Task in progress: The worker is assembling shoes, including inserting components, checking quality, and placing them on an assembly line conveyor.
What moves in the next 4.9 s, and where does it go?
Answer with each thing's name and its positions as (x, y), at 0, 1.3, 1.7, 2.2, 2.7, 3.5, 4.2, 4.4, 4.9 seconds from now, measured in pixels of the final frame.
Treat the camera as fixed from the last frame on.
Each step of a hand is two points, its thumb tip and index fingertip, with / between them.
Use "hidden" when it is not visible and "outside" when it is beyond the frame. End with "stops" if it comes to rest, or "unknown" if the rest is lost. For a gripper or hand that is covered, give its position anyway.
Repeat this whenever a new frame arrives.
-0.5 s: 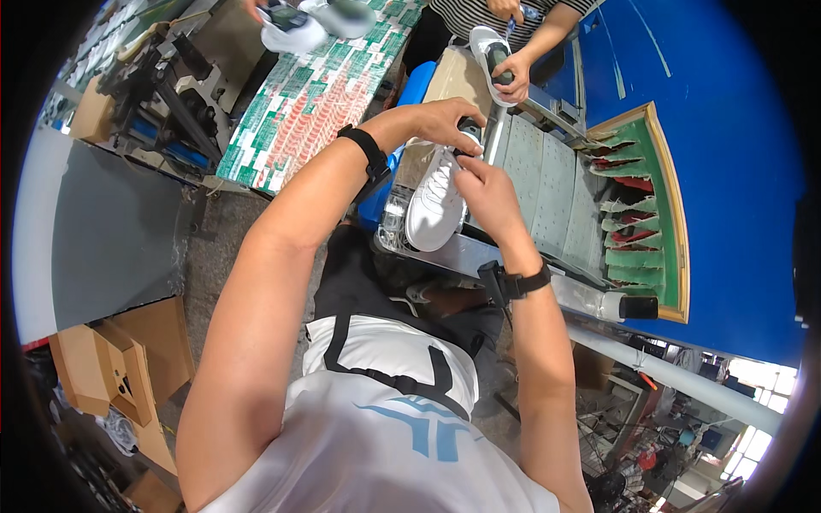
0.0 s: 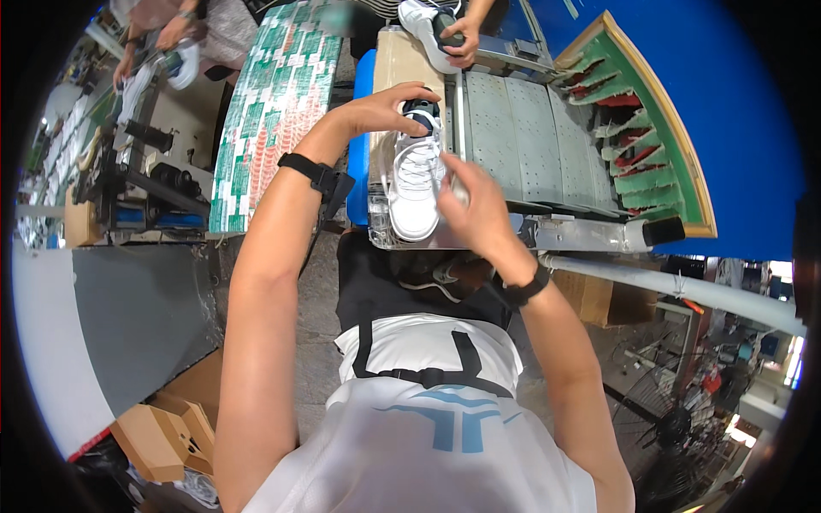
white sneaker with green last: (416, 177) (418, 175) (419, 158) (414, 164) (420, 161) (412, 169) (411, 164) (414, 171) (361, 157)
small whitish hand tool: (458, 191) (465, 247) (413, 194) (424, 205) (416, 213) (452, 203) (441, 194) (441, 231) (494, 210)
left hand: (423, 134)/(437, 102) (430, 124)/(437, 97) (433, 128)/(441, 99) (433, 126)/(441, 98) (431, 126)/(438, 98) (425, 123)/(434, 93) (429, 125)/(437, 93) (425, 125)/(431, 93) (349, 134)/(347, 126)
right hand: (438, 194)/(441, 161) (450, 239)/(458, 194) (404, 190)/(416, 152) (413, 203)/(424, 162) (403, 211)/(414, 173) (441, 202)/(448, 168) (433, 192)/(450, 151) (427, 224)/(440, 185) (482, 207)/(502, 176)

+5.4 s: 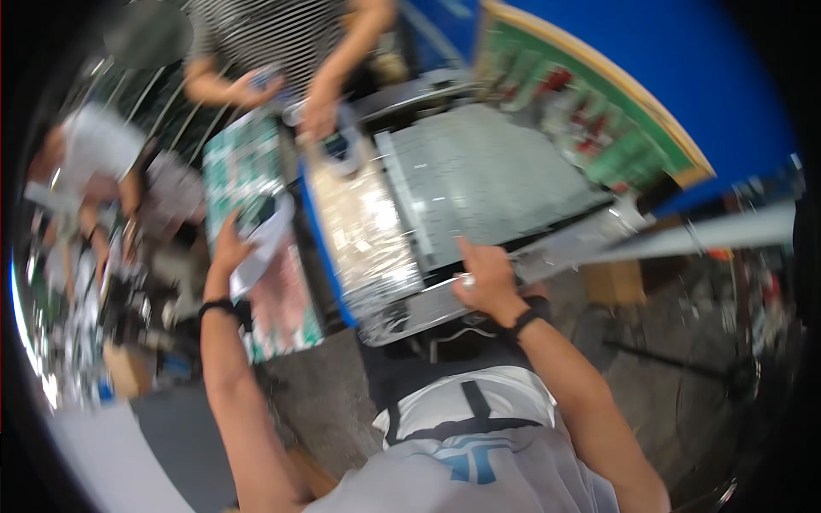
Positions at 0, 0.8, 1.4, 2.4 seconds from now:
white sneaker with green last: (263, 241) (245, 238) stops
small whitish hand tool: (467, 280) (448, 280) hidden (470, 275)
left hand: (259, 242)/(241, 206) (480, 195)/(483, 180) (553, 131)/(527, 114) (378, 258)/(336, 241)
right hand: (462, 278)/(465, 240) (448, 277)/(457, 237) (439, 288)/(445, 278) (462, 270)/(463, 233)

